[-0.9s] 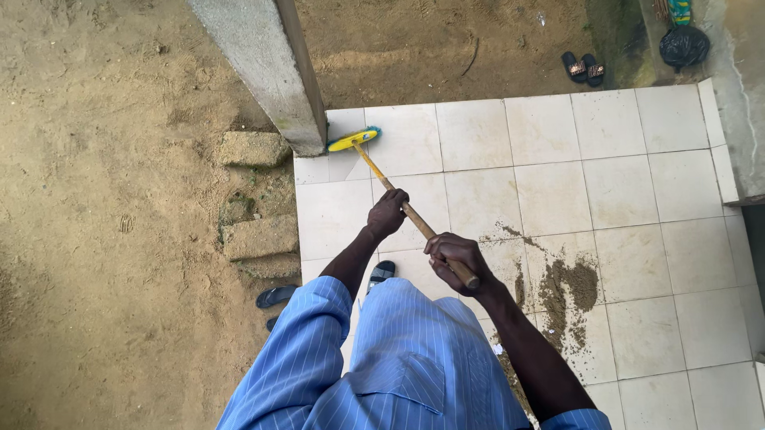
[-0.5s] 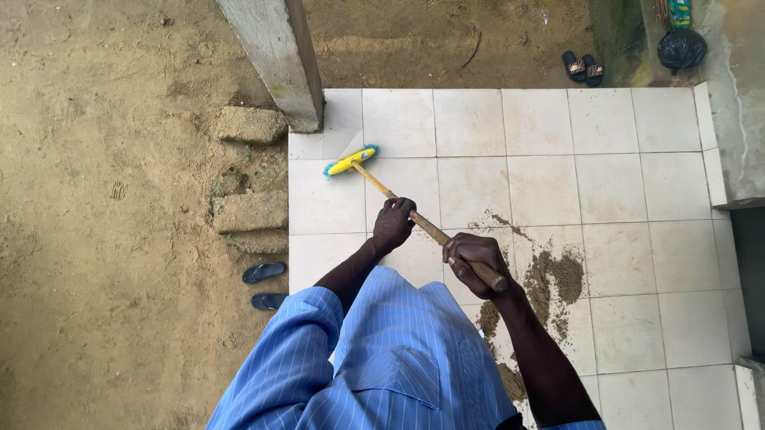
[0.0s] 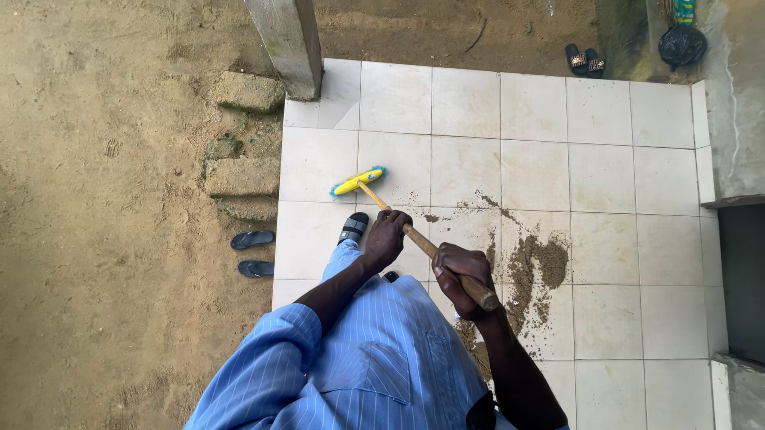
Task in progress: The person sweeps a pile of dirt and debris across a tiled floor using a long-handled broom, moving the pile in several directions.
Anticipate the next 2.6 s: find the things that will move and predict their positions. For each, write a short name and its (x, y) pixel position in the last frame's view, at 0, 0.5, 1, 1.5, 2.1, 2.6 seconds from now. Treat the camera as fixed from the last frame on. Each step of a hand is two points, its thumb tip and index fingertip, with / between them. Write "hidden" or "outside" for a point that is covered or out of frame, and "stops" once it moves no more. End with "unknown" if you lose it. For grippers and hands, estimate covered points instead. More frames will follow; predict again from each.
long wooden-handled broom with yellow head and blue bristles: (391, 213) (391, 164) (388, 110) (401, 160) (452, 264) (432, 256)
left hand: (403, 231)/(409, 223) (406, 187)/(415, 184) (396, 129)/(398, 125) (403, 186)/(410, 168) (446, 271)/(452, 253) (433, 253)/(442, 248)
right hand: (438, 272)/(449, 281) (441, 221)/(448, 233) (406, 132)/(403, 136) (432, 193)/(435, 203) (506, 296)/(503, 311) (483, 296)/(483, 312)

